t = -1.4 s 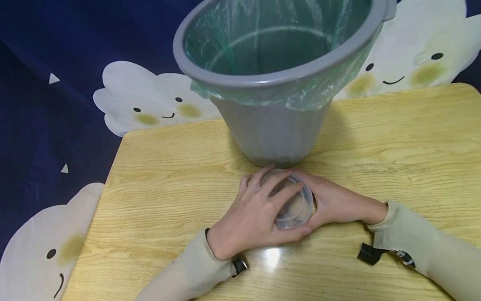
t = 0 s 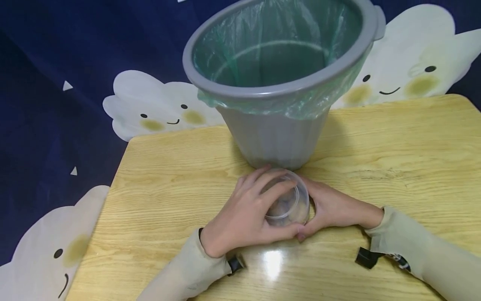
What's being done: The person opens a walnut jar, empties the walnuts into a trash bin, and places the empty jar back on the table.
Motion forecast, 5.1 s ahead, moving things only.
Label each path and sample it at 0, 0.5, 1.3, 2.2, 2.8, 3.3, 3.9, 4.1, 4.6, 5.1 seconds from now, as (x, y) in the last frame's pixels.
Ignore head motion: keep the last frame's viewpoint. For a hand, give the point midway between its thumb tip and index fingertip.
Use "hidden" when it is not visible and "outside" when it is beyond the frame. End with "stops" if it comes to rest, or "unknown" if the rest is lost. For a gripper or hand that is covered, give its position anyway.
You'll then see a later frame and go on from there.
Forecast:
clear round plastic jar lid: (280, 198) (275, 192) (265, 183) (252, 176) (247, 172) (238, 168) (236, 167) (236, 167) (231, 166) (223, 164)
left hand: (301, 207) (296, 200) (282, 188) (261, 171) (250, 165) (239, 158) (232, 155) (231, 155) (223, 151) (213, 145)

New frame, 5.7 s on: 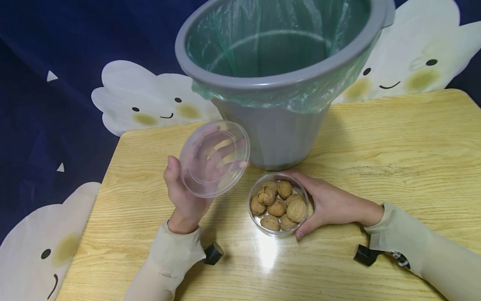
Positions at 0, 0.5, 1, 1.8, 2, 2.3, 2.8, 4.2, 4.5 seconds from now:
clear round plastic jar lid: (215, 159) (212, 156) (211, 155) (207, 153) (207, 152) (206, 152) stops
left hand: (202, 140) (198, 137) (196, 136) (191, 133) stops

